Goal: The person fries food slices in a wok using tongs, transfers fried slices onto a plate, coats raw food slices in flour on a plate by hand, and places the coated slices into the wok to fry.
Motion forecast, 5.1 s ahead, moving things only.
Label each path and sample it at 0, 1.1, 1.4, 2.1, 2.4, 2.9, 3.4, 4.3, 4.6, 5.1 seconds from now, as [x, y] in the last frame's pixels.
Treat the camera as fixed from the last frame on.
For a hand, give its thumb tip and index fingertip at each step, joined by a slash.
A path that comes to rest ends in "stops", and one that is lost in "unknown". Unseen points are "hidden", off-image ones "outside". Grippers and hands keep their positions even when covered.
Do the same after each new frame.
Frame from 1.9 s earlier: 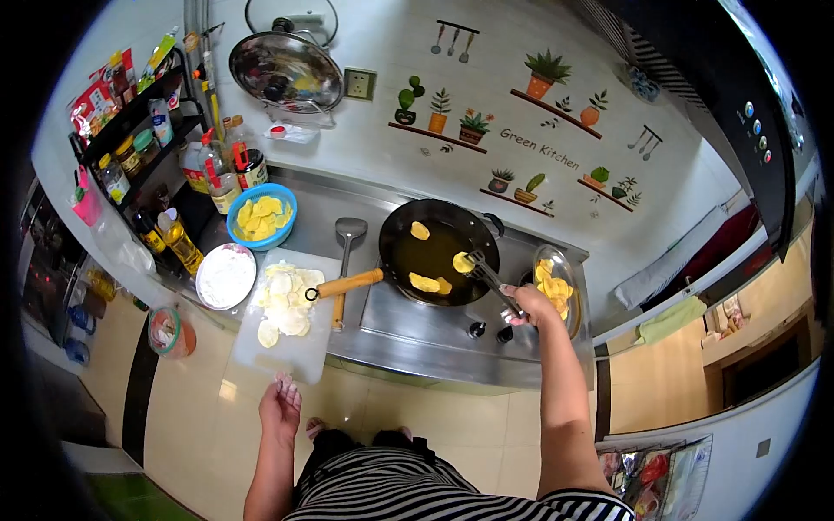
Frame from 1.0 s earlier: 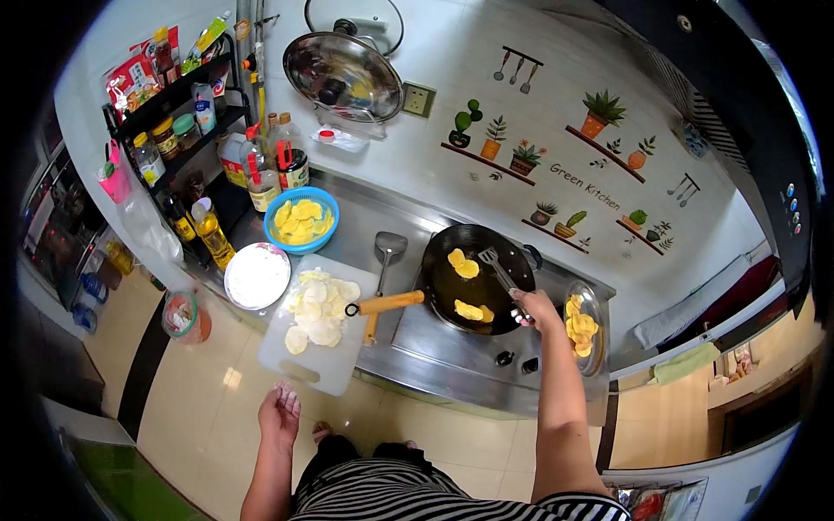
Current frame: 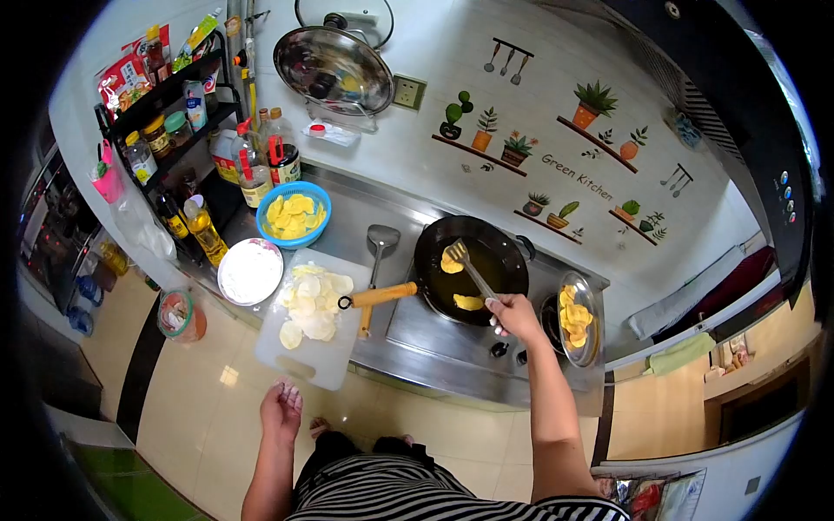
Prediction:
metal tongs: [477, 277] [516, 292] [522, 298] [544, 297] [561, 307] [593, 328] [536, 299] [517, 305] [539, 293] [538, 290]
golden fried slice: [451, 262] [500, 267] [505, 273] [531, 276] [549, 285] [585, 298] hidden hidden hidden hidden
small golden fried slice: [452, 253] [498, 257] [504, 264] [529, 268] [549, 277] [588, 290] hidden hidden hidden hidden
long golden fried slice: [468, 302] [468, 302] [468, 302] [468, 302] [468, 302] [468, 302] [468, 302] [478, 289] [508, 271] [512, 268]
left hand: [278, 384]/[282, 378] [296, 381]/[302, 376] [301, 381]/[307, 377] [328, 375]/[334, 369] [339, 376]/[346, 370] [354, 377]/[359, 372] [335, 373]/[341, 366] [311, 374]/[316, 368] [314, 374]/[321, 367] [317, 377]/[324, 371]
right hand: [490, 301]/[488, 308] [520, 326]/[527, 319] [523, 329]/[530, 325] [544, 325]/[549, 322] [561, 336]/[560, 334] [600, 340]/[596, 354] [549, 325]/[550, 337] [535, 330]/[533, 332] [549, 321]/[558, 312] [546, 320]/[557, 310]

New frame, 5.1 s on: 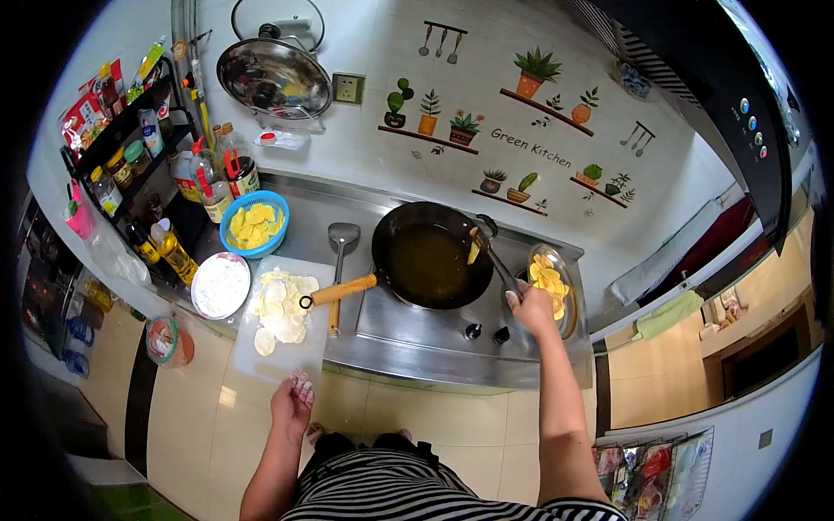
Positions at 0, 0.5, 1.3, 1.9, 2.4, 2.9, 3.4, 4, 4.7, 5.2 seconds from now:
metal tongs: [499, 266] [502, 267] [504, 266] [504, 268] [521, 271] [573, 309] [575, 317] [565, 323] [565, 331] [565, 331]
long golden fried slice: [474, 247] [478, 249] [486, 250] [486, 254] [493, 251] [555, 289] [555, 291] hidden hidden hidden
left hand: [291, 379]/[297, 372] [296, 379]/[302, 372] [290, 377]/[297, 370] [292, 374]/[298, 368] [303, 374]/[308, 365] [335, 373]/[339, 366] [353, 376]/[358, 368] [351, 381]/[353, 373] [341, 375]/[346, 370] [244, 363]/[253, 359]
right hand: [511, 295]/[522, 283] [516, 299]/[525, 282] [520, 300]/[528, 286] [521, 301]/[530, 287] [531, 304]/[540, 292] [572, 327]/[572, 331] [573, 346]/[579, 350] [567, 336]/[579, 338] [592, 343]/[590, 340] [355, 354]/[354, 354]

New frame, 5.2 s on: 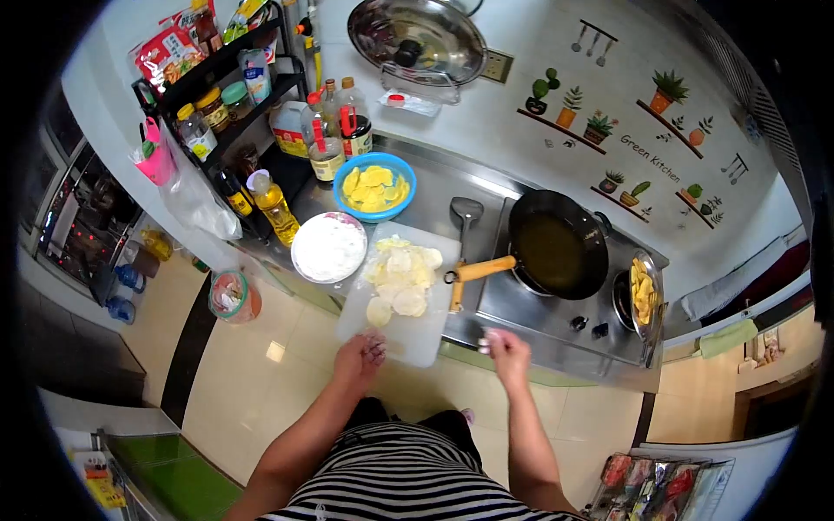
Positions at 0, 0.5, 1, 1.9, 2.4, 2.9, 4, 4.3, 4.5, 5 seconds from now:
flour-coated slice: [409, 302] [392, 296] [379, 284] [322, 229] [318, 227] [320, 226] [325, 239] [322, 236] [337, 230] [535, 252]
left hand: [365, 336]/[376, 332] [309, 323]/[318, 322] [368, 284]/[380, 290] [320, 232]/[321, 231] [314, 229]/[317, 226] [318, 227]/[324, 231] [319, 239]/[324, 234] [314, 230]/[320, 234] [314, 235]/[319, 238] [328, 238]/[334, 238]
right hand: [492, 335]/[489, 335] [392, 304]/[408, 300] [401, 298]/[402, 291] [331, 247]/[350, 215] [327, 250]/[351, 225] [329, 237]/[335, 234] [329, 243]/[344, 236] [328, 234]/[333, 236] [346, 236]/[351, 235] [546, 257]/[551, 257]

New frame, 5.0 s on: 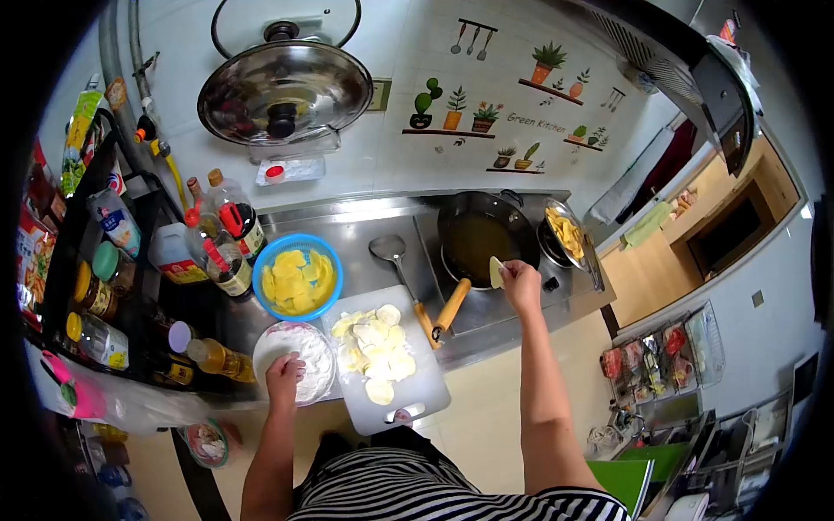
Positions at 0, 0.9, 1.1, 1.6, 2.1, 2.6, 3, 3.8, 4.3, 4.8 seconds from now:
flour-coated slice: [495, 272] [480, 236] stops
flour-coated slice: hidden hidden hidden [384, 367] [374, 353] [477, 279] [489, 266] [479, 258] stops
flour-coated slice: hidden hidden hidden hidden hidden hidden hidden [378, 346] [373, 335] [468, 287]
left hand: [295, 360]/[299, 356] [305, 360]/[307, 357] [308, 358]/[311, 354] [299, 366]/[304, 359] [293, 376]/[298, 372] [313, 370]/[318, 367] [311, 381]/[314, 378] [312, 384]/[316, 379] [300, 392]/[304, 386] [332, 378]/[335, 375]
right hand: [504, 269]/[506, 266] [550, 234]/[550, 230] [549, 288]/[551, 284] [394, 370]/[395, 366] [387, 362]/[393, 354] [492, 287]/[494, 282] [499, 258]/[501, 259] [388, 351]/[391, 344] [385, 337]/[385, 331] [485, 285]/[487, 282]

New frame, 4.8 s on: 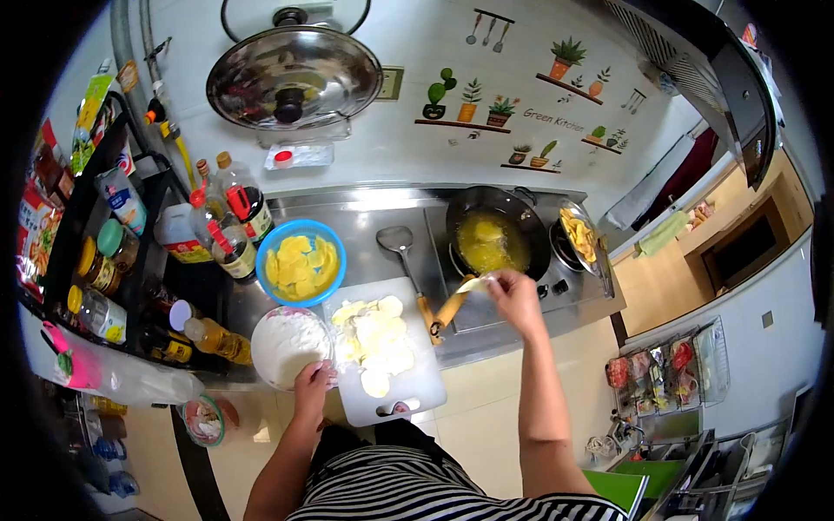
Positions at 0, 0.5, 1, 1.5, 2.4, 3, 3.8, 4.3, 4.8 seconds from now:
flour-coated slice: [470, 284] [514, 249] stops
flour-coated slice: hidden hidden hidden hidden [373, 329] [389, 330] [504, 253] [474, 252] [474, 252]
left hand: [327, 367]/[330, 364] [327, 373]/[328, 372] [330, 360]/[335, 359] [314, 366]/[319, 365] [295, 371]/[301, 367] [317, 373]/[322, 370] [339, 374]/[341, 374] [331, 367]/[336, 370] [305, 381]/[311, 377]
right hand: [489, 283]/[490, 279] [524, 244]/[522, 242] [507, 340]/[505, 343] [391, 385]/[392, 380] [370, 343]/[376, 332] [401, 338]/[404, 336] [514, 258]/[516, 256] [478, 358]/[480, 354] [372, 337]/[377, 332]

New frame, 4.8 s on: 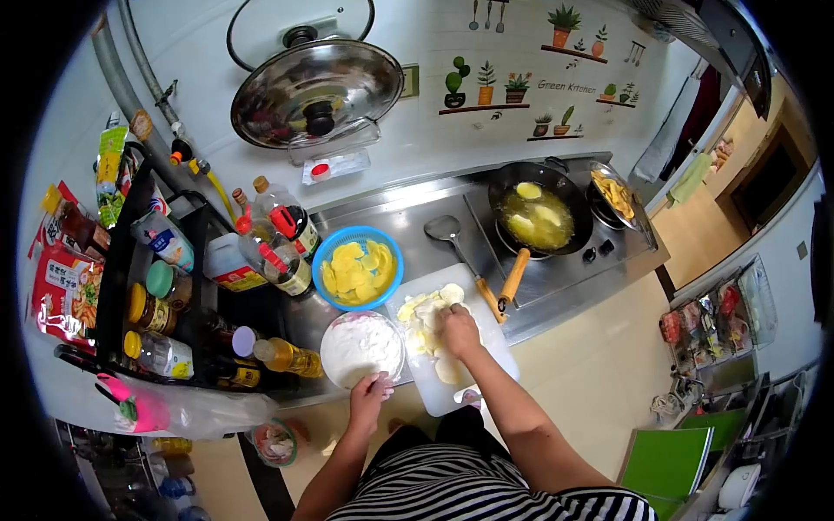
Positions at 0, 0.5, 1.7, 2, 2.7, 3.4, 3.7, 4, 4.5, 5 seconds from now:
flour-coated slice: [439, 319] [442, 322] [498, 282] [529, 216] [513, 208] stops
flour-coated slice: hidden hidden hidden hidden hidden [442, 309] [441, 310] [446, 315] [464, 313] [549, 230]
flour-coated slice: hidden hidden hidden hidden hidden hidden [440, 321] [440, 329] [434, 334] [430, 343]
left hand: [382, 380]/[387, 375] [389, 368]/[394, 367] [411, 364]/[415, 362] [406, 367]/[410, 364] [405, 359]/[409, 356] [380, 377]/[385, 374] [387, 374]/[391, 370] [422, 360]/[418, 352] [437, 339]/[436, 334] [432, 344]/[434, 340]
right hand: [440, 325]/[443, 320] [443, 327]/[446, 325] [520, 274]/[520, 272] [541, 210]/[539, 208] [522, 335]/[518, 329] [447, 311]/[452, 307] [451, 314]/[455, 310] [460, 315]/[461, 312] [475, 314]/[476, 311] [555, 227]/[558, 225]

